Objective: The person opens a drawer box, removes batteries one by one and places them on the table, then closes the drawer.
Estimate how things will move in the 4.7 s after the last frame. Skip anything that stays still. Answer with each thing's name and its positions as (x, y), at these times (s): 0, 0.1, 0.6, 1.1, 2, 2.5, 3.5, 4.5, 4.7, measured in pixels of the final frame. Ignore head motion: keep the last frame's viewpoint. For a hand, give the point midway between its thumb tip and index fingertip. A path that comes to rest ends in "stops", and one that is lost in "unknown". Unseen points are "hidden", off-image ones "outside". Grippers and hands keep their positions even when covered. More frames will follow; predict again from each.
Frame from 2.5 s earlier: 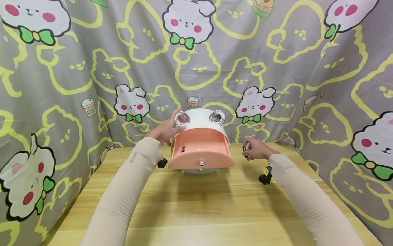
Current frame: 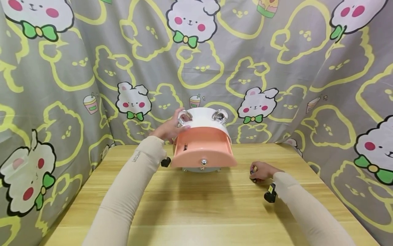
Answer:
right hand: (252, 176) (252, 177) (252, 177) (251, 178) (251, 178) (250, 178) (250, 178) (246, 159) (243, 156)

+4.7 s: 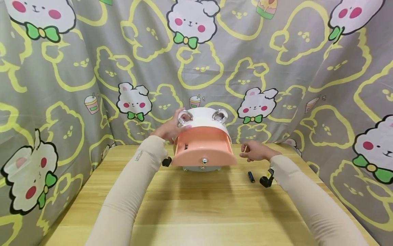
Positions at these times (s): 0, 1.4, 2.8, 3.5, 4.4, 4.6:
right hand: (243, 155) (225, 141) (196, 151) (193, 148) (197, 152) (196, 152)

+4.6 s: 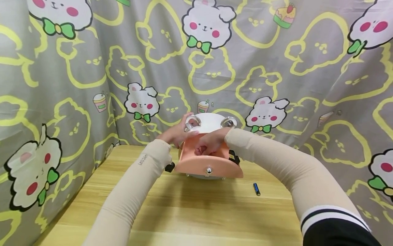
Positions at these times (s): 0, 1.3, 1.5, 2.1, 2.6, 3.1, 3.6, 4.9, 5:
black and gold battery: hidden (209, 153) (211, 153) (214, 147) (217, 145) (221, 143) (227, 143) (250, 144) (251, 144)
right hand: (203, 159) (211, 156) (216, 154) (215, 147) (217, 146) (222, 145) (227, 146) (249, 146) (251, 146)

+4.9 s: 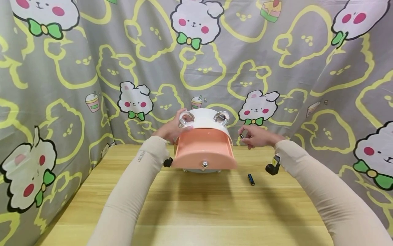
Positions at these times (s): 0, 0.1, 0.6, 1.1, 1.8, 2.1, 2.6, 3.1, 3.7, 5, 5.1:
black and gold battery: (242, 137) (243, 137) (251, 141) (252, 147) (253, 157) (255, 162) (255, 171) (257, 174) (258, 177) stops
right hand: (242, 139) (243, 139) (250, 145) (251, 150) (253, 161) (254, 166) (255, 173) (257, 179) (258, 182) stops

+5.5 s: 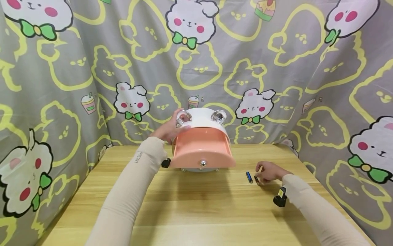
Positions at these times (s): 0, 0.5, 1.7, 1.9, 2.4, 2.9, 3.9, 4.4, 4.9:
pink drawer with silver knob: (202, 155) (202, 155) (202, 155) (202, 155) (202, 155) (202, 155) (202, 149) (202, 145) (202, 142)
right hand: (258, 176) (257, 171) (237, 163) (232, 163) (209, 171) (199, 172) (199, 161) (199, 156) (199, 151)

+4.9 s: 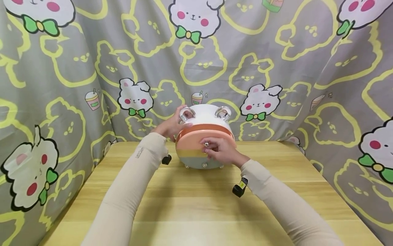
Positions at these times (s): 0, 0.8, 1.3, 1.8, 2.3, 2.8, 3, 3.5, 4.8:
right hand: (203, 148) (201, 143) (202, 142) (202, 141) (202, 141) (202, 140) (202, 140) (204, 141) (204, 152)

